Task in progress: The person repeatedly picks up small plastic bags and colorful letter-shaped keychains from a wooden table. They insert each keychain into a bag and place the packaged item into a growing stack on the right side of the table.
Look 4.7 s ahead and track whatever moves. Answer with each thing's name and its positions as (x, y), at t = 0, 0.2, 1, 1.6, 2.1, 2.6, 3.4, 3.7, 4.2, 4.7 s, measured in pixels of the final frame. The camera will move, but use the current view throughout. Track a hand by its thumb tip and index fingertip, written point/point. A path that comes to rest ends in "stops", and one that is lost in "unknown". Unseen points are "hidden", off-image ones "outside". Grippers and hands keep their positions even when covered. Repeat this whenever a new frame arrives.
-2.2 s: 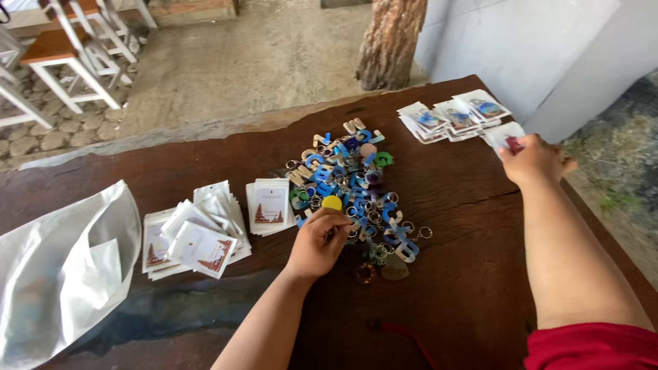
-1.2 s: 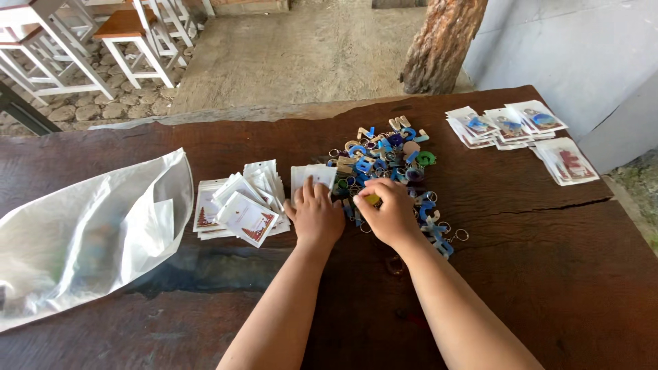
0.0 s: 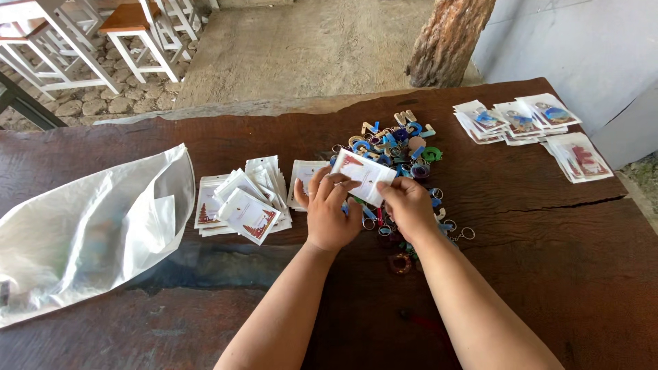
small white printed plastic bag: (363, 177) (372, 182) (372, 184) (371, 187) (375, 175) (340, 192) (333, 195) stops
left hand: (351, 201)/(358, 189) (366, 205)/(370, 189) (361, 195)/(365, 195) (360, 200)/(363, 204) (368, 198)/(367, 190) (296, 184)/(356, 168) (293, 179)/(332, 168) (290, 183)/(324, 168) (295, 180)/(326, 167) (300, 177)/(321, 169)
right hand: (377, 183)/(381, 192) (364, 183)/(371, 203) (362, 190)/(368, 202) (371, 196)/(369, 203) (377, 192)/(371, 195) (353, 204)/(355, 218) (351, 207)/(369, 200) (343, 213)/(342, 208) (331, 239)/(329, 195) (335, 233)/(333, 205)

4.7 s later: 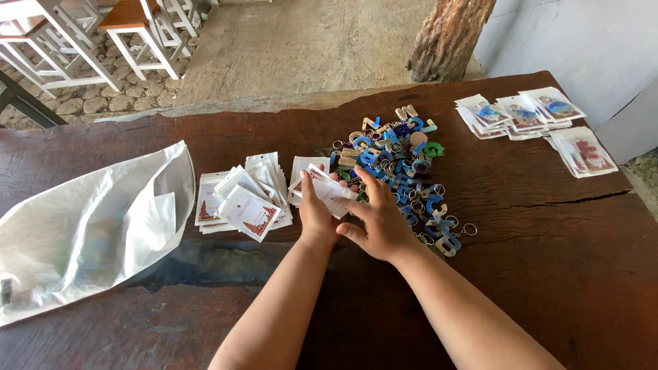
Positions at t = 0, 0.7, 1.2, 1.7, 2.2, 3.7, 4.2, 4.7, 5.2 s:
purple letter keychain: hidden (425, 177) (387, 192) (345, 209) (340, 200) (324, 192) (331, 191) (323, 188) (331, 181)
left hand: (301, 173)/(322, 165) (305, 174)/(330, 165) (298, 174)/(326, 164) (289, 175)/(317, 164) (295, 175)/(324, 163) (303, 176)/(329, 167) (333, 181)/(344, 169) (318, 178)/(333, 168) (344, 179)/(358, 168)
right hand: (337, 230)/(334, 202) (415, 178)/(424, 174) (406, 162)/(395, 171) (352, 219)/(346, 206) (346, 211)/(357, 201) (326, 237)/(336, 197) (330, 232)/(343, 194) (332, 232)/(341, 201) (333, 228)/(350, 203)

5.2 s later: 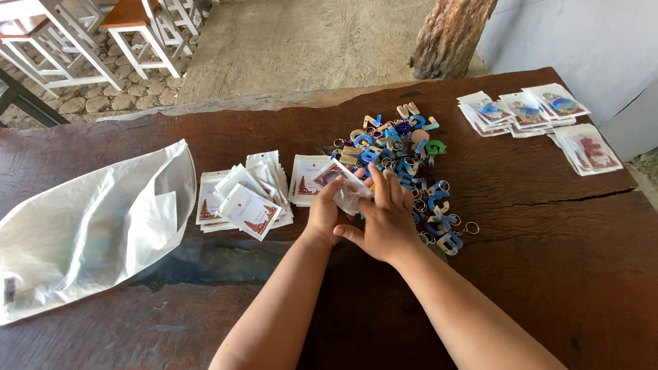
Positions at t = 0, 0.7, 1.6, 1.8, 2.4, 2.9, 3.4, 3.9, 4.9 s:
small white printed plastic bag: (341, 187) (332, 184) (369, 191) (368, 191) (365, 203) (362, 203) (366, 201) stops
purple letter keychain: (331, 180) (321, 180) (364, 202) (364, 204) (365, 215) stops
left hand: (345, 178)/(359, 166) (351, 187)/(341, 164) (350, 181)/(362, 180) (372, 191)/(366, 193) (370, 187)/(364, 191) (367, 186)/(361, 192) (362, 184)/(358, 192) stops
right hand: (333, 227)/(351, 201) (345, 200)/(366, 201) (397, 172)/(405, 163) (390, 174)/(398, 167) (373, 185)/(376, 196) (370, 185)/(372, 198) (377, 186)/(377, 193) (371, 187)/(371, 191) (370, 187)/(371, 199)

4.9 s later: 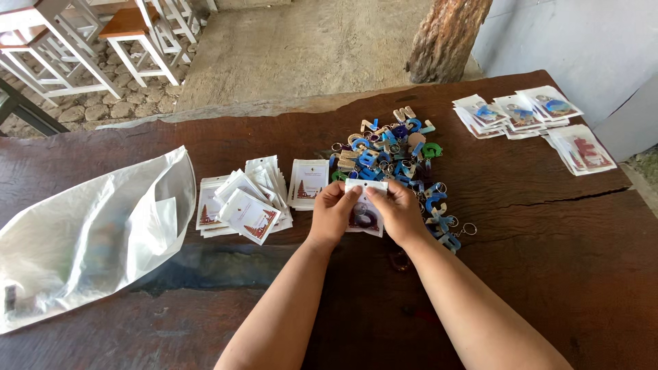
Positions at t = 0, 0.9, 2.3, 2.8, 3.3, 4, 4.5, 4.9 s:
small white printed plastic bag: (365, 207) (358, 196) (479, 132) (544, 157) (547, 152) (545, 160) stops
purple letter keychain: (364, 218) (360, 206) (483, 139) hidden hidden (548, 166) stops
small white printed plastic bag: (309, 182) (309, 182) (309, 182) (309, 182) (309, 182) (309, 182) (317, 173) (364, 179)
left hand: (358, 189)/(355, 196) (351, 182)/(351, 186) (374, 201)/(374, 189) (386, 205)/(389, 202) (385, 205)/(387, 206) (337, 199)/(321, 178) (330, 193)/(330, 178) (348, 190)/(358, 191)
right hand: (367, 189)/(369, 201) (366, 190)/(368, 188) (463, 159)/(482, 154) (536, 172)/(546, 172) (528, 173)/(543, 169) (393, 203)/(394, 202) (365, 197)/(366, 195) (387, 173)/(381, 190)

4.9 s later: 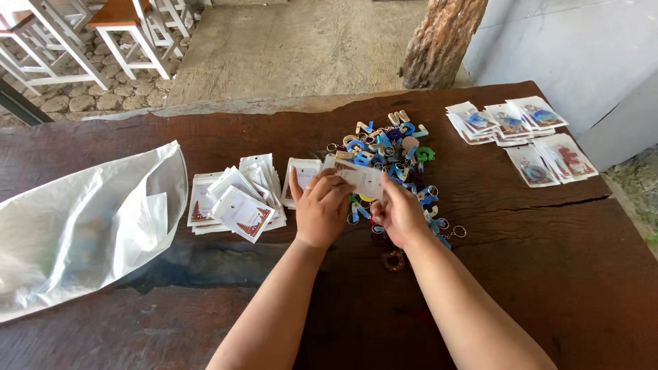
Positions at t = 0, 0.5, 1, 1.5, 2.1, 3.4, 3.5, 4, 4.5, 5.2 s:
small white printed plastic bag: (359, 179) (359, 177) (378, 180) (368, 184) (369, 182) (329, 196) (326, 196) (320, 194) (326, 194) (321, 193)
left hand: (342, 189)/(353, 191) (362, 196)/(364, 190) (355, 190)/(359, 194) (350, 195)/(349, 201) (351, 199)/(349, 202) (306, 177)/(321, 165) (300, 176)/(318, 164) (288, 175)/(319, 165) (299, 175)/(329, 167) (316, 178)/(324, 168)
right hand: (382, 174)/(375, 191) (370, 192)/(370, 200) (356, 201)/(362, 204) (360, 201)/(370, 209) (364, 211)/(366, 213) (343, 207)/(354, 218) (342, 206)/(352, 212) (328, 235)/(338, 207) (322, 240)/(330, 201) (395, 184)/(399, 184)

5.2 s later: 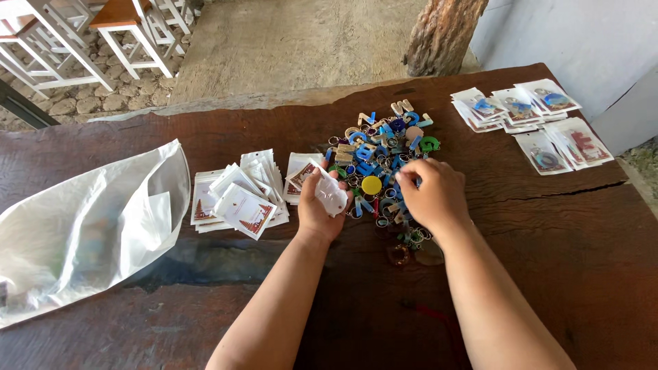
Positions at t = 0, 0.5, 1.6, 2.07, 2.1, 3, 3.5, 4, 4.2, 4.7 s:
small white printed plastic bag: (323, 188) (324, 189) (320, 188) (327, 188) (330, 188) (334, 188) stops
blue and gold letter keychain: hidden (400, 207) (338, 200) (341, 195) (341, 194) (333, 188) (334, 188) (336, 191) (331, 183) (330, 186)
left hand: (317, 172)/(326, 162) (312, 174)/(327, 163) (296, 178)/(318, 161) (303, 177)/(333, 161) (304, 177)/(334, 162) (320, 173)/(348, 164) (327, 171)/(351, 164) (335, 174)/(361, 169) (327, 175)/(352, 168) (320, 174)/(349, 170)
right hand: (398, 177)/(402, 177) (399, 209)/(404, 201) (342, 202)/(346, 194) (352, 199)/(356, 198) (351, 199)/(355, 199) (332, 233)/(334, 191) (331, 235)/(336, 186) (331, 239)/(335, 190) (329, 239)/(342, 199) (334, 233)/(340, 192)

